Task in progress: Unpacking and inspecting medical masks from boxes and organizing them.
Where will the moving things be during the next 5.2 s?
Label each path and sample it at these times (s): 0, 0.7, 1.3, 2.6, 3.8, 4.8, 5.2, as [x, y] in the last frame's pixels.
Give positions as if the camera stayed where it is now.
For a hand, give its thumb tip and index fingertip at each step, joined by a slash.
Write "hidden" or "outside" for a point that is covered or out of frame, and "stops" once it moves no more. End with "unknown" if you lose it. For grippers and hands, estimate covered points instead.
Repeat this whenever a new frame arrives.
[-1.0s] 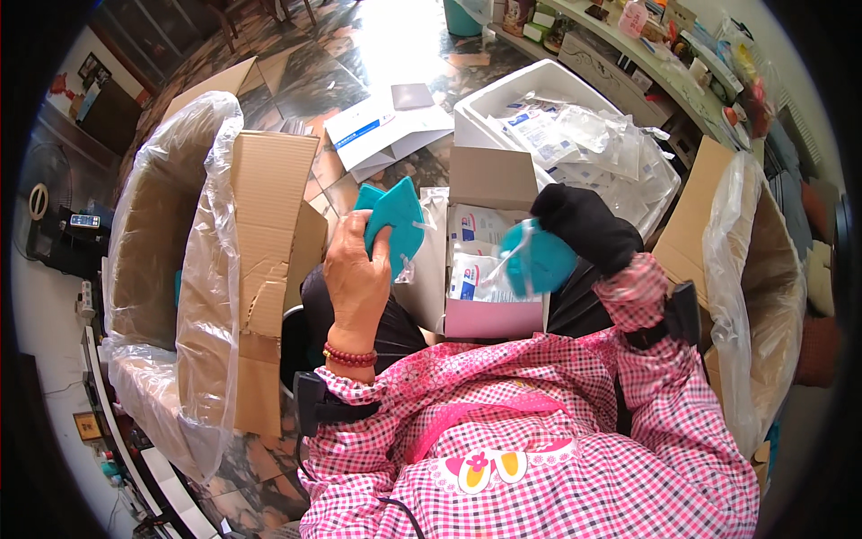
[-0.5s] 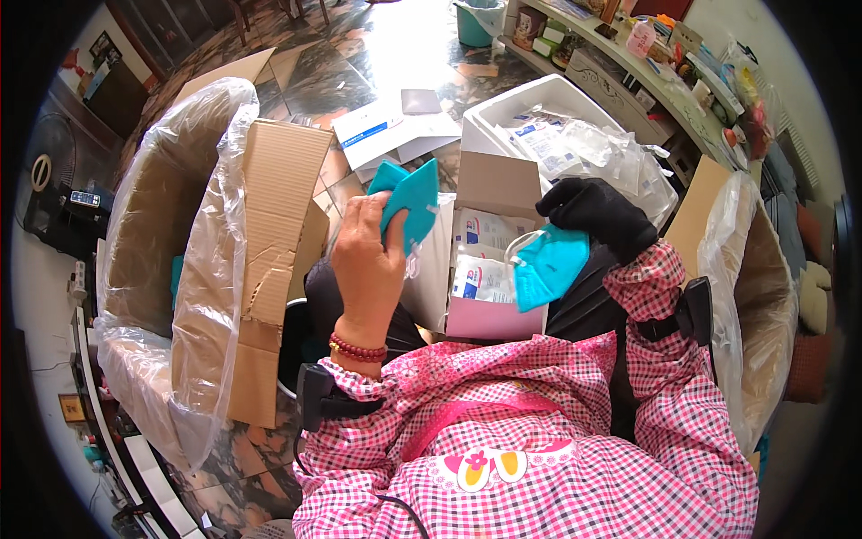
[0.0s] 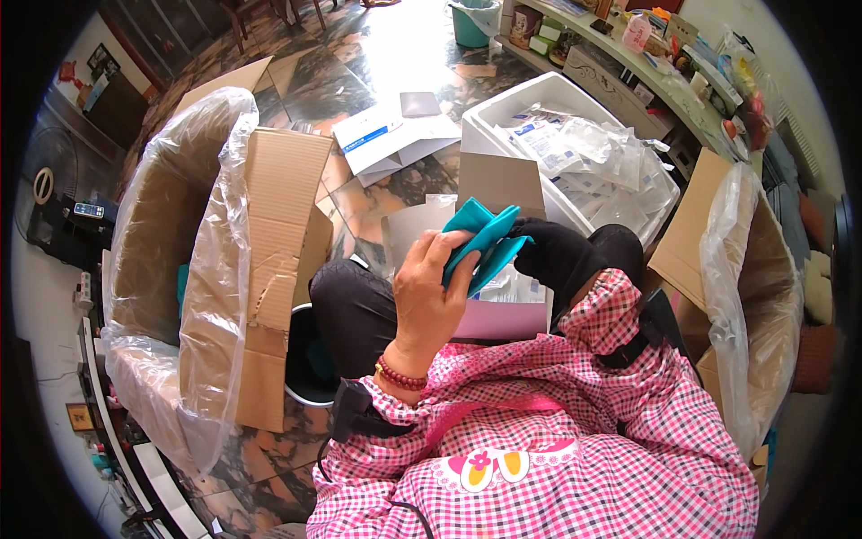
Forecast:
stack of teal masks: [478, 236] [480, 271] [490, 306] [486, 321] [512, 257] [598, 215] [591, 220]
left hand: [472, 254]/[466, 239] [460, 275]/[451, 221] [495, 301]/[473, 264] [442, 256]/[475, 275] [473, 267]/[477, 261] [441, 273]/[441, 293] [457, 290]/[464, 294]
right hand: [514, 241]/[507, 240] [525, 243]/[540, 175] [498, 303]/[498, 262] [489, 303]/[491, 278] [518, 264]/[509, 253] [602, 210]/[591, 197] [586, 217]/[570, 208]

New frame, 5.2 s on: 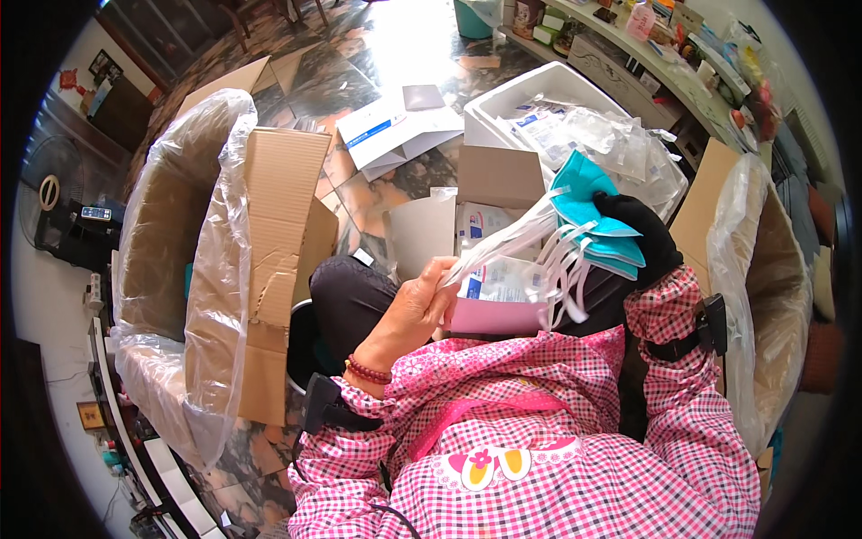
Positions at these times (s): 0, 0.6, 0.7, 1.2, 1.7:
stack of teal masks: [594, 213] [645, 211] [647, 217] [523, 333] [519, 403]
left hand: [455, 286]/[463, 289] [438, 311]/[433, 321] [420, 307]/[414, 328] [464, 318]/[469, 304] [472, 376]/[482, 356]
right hand: [588, 210]/[573, 201] [645, 209]/[637, 199] [652, 216]/[642, 203] [533, 337]/[489, 250] [509, 392]/[495, 379]

